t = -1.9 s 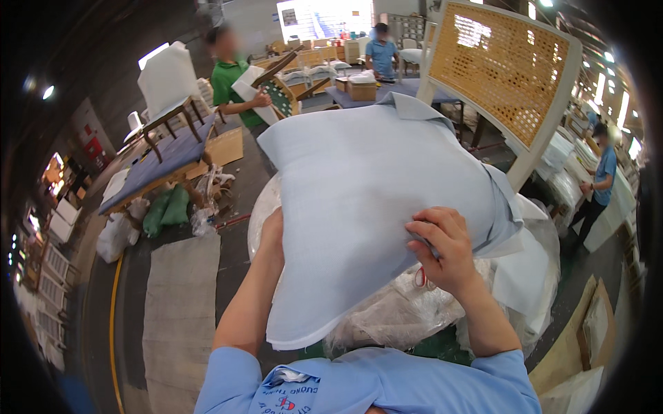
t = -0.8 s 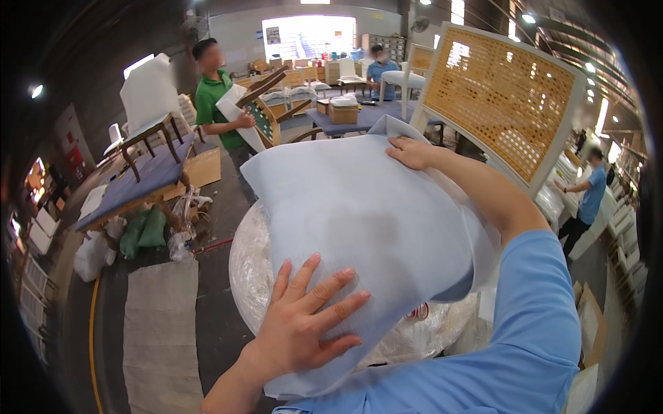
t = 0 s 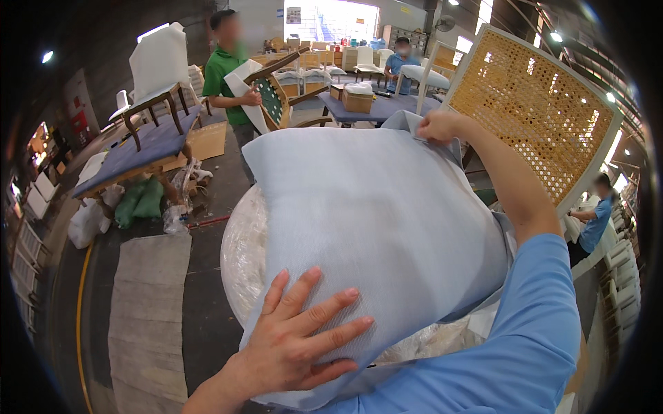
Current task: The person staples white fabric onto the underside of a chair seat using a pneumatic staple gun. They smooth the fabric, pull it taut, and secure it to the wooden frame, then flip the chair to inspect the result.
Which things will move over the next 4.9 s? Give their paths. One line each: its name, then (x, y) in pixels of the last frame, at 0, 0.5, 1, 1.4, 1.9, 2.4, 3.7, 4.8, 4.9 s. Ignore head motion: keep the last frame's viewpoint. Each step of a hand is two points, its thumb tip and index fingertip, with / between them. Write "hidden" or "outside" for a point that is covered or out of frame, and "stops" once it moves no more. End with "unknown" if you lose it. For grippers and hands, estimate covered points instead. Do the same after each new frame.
pale blue-white upholstery fabric: (368, 238) (364, 237) (370, 251) (384, 249) (378, 244) (386, 252) (358, 228) (440, 236) (439, 237)
left hand: (359, 371)/(364, 326) (357, 366)/(365, 323) (327, 375)/(327, 324) (312, 370)/(274, 309) (278, 352)/(258, 316) (234, 389)/(222, 322) (489, 275)/(480, 256) (517, 304)/(503, 278) (519, 304)/(501, 278)
right hand: (415, 132)/(420, 135) (431, 142)/(438, 146) (470, 228)/(471, 211) (494, 296)/(503, 256) (483, 294)/(496, 257) (466, 353)/(472, 343) (431, 175)/(426, 172) (493, 193)/(489, 189) (505, 196)/(501, 192)

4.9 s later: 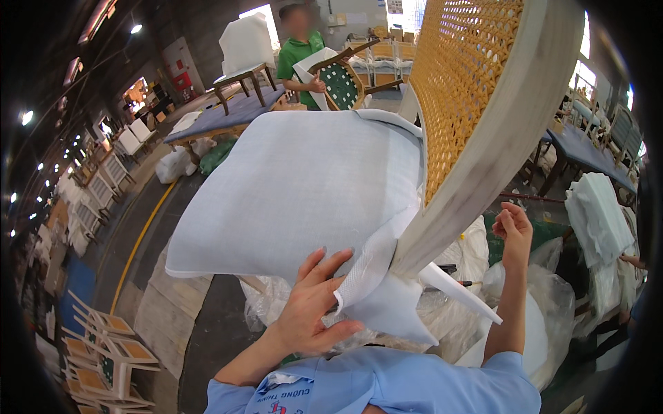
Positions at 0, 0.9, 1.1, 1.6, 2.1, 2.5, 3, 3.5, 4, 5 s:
pale blue-white upholstery fabric: (306, 202) (300, 204) (298, 205) (300, 206) (295, 210) (296, 205) (294, 206) (314, 206) (322, 201) (305, 205)
left hand: (363, 325)/(362, 278) (352, 321)/(356, 317) (345, 324)/(356, 318) (355, 316)/(364, 308) (263, 321)/(275, 309) (191, 239)/(187, 222) (186, 240)/(187, 216) (204, 225)/(205, 198) (208, 204)/(219, 190) (228, 178)/(255, 185)
right hand: (505, 209)/(502, 203) (381, 314)/(360, 294) (384, 317)/(381, 309) (382, 320)/(376, 314) (374, 324)/(369, 316) (326, 322)/(331, 312) (339, 318)/(343, 307) (370, 285)/(365, 283) (349, 352)/(347, 336) (395, 290)/(416, 294)

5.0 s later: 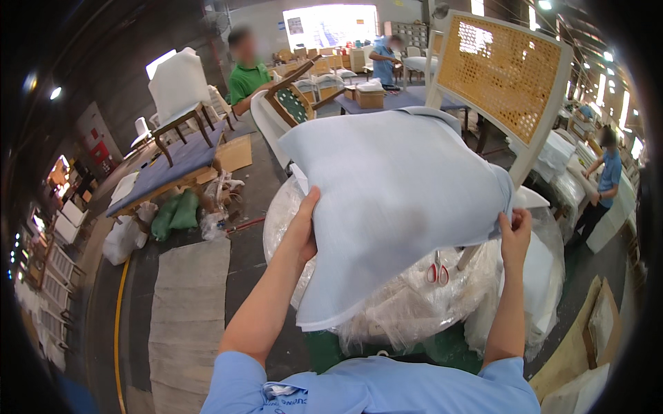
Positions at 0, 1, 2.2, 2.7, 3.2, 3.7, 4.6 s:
left hand: (315, 189)/(327, 195) (315, 210)/(327, 216) (302, 249)/(317, 250) (296, 257)/(312, 259) (273, 275)/(291, 275) (361, 328)/(368, 304) (381, 281)/(389, 279)
right hand: (502, 213)/(511, 210) (492, 224)/(490, 224) (466, 244)/(457, 251) (469, 242)/(463, 250) (479, 241)/(475, 245) (446, 250)/(442, 252) (439, 250)/(437, 252)

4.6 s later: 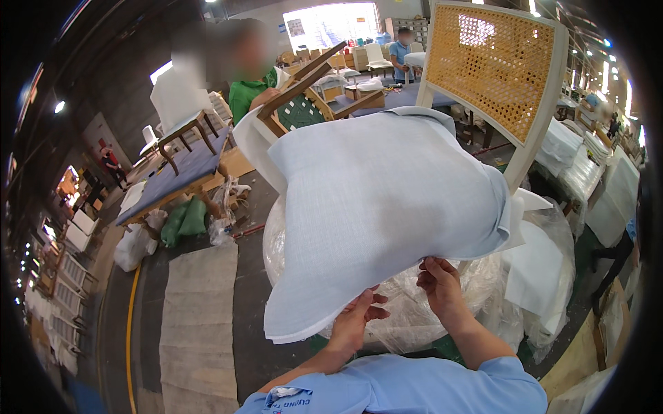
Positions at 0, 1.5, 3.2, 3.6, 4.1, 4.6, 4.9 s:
left hand: (366, 292)/(376, 290) (388, 280)/(391, 279) (385, 280)/(389, 283) (386, 280)/(389, 282) stops

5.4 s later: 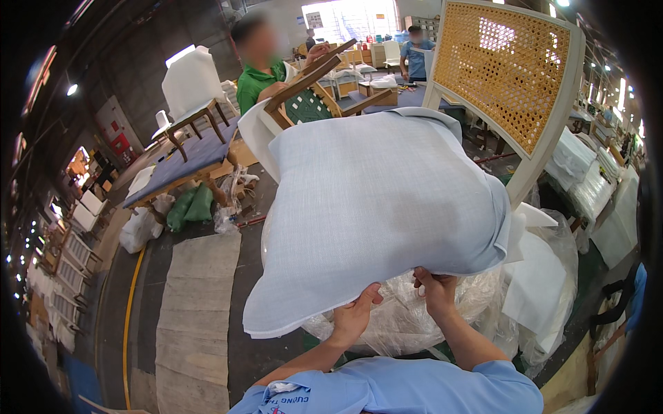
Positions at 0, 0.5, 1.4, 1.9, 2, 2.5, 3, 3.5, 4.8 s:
pale blue-white upholstery fabric: (375, 207) (376, 206) (375, 208) (373, 207) (375, 207) (368, 209) (362, 208) (360, 207) (357, 212)
left hand: (376, 284)/(378, 286) (379, 282)/(378, 283) (360, 292)/(368, 294) (328, 312)/(341, 311) (315, 331)/(327, 324) (242, 309)/(256, 306) (257, 278)/(269, 279) (268, 269)/(288, 275) (279, 249)/(307, 254)
right hand: (417, 267)/(418, 269) (417, 267)/(418, 269) (416, 268)/(416, 271) (418, 268)/(418, 268) (418, 268)/(419, 269) (424, 267)/(423, 272) (391, 286)/(383, 289) (383, 287)/(381, 290) (390, 282)/(386, 296)

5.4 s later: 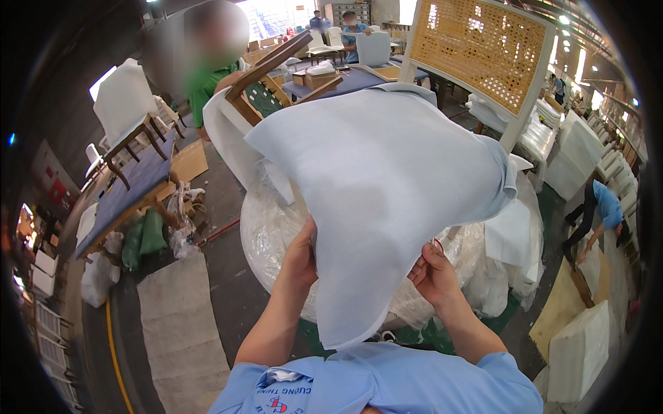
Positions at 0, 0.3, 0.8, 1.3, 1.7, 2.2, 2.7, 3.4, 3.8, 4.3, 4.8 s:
pale blue-white upholstery fabric: (378, 186) (377, 186) (376, 183) (374, 184) (374, 186) (372, 187) (378, 182) (381, 180) (381, 181) (386, 180) (390, 176)
left hand: (308, 216)/(328, 217) (306, 214)/(325, 216) (305, 194)/(321, 200) (305, 187)/(326, 195) (310, 193)/(320, 190) (312, 200)/(320, 199) (303, 196)/(315, 193) (309, 196)/(319, 194) (309, 199)/(318, 196) (302, 205)/(314, 206) (209, 106)/(204, 100)
right hand: (427, 242)/(426, 253) (428, 243)/(426, 253) (427, 243)/(425, 250) (425, 243)/(423, 254) (424, 244)/(423, 251) (423, 244)/(422, 253) (422, 243)/(421, 253) (421, 243)/(420, 253) (422, 242)/(419, 250) (417, 245)/(413, 251) (476, 242)/(470, 244)

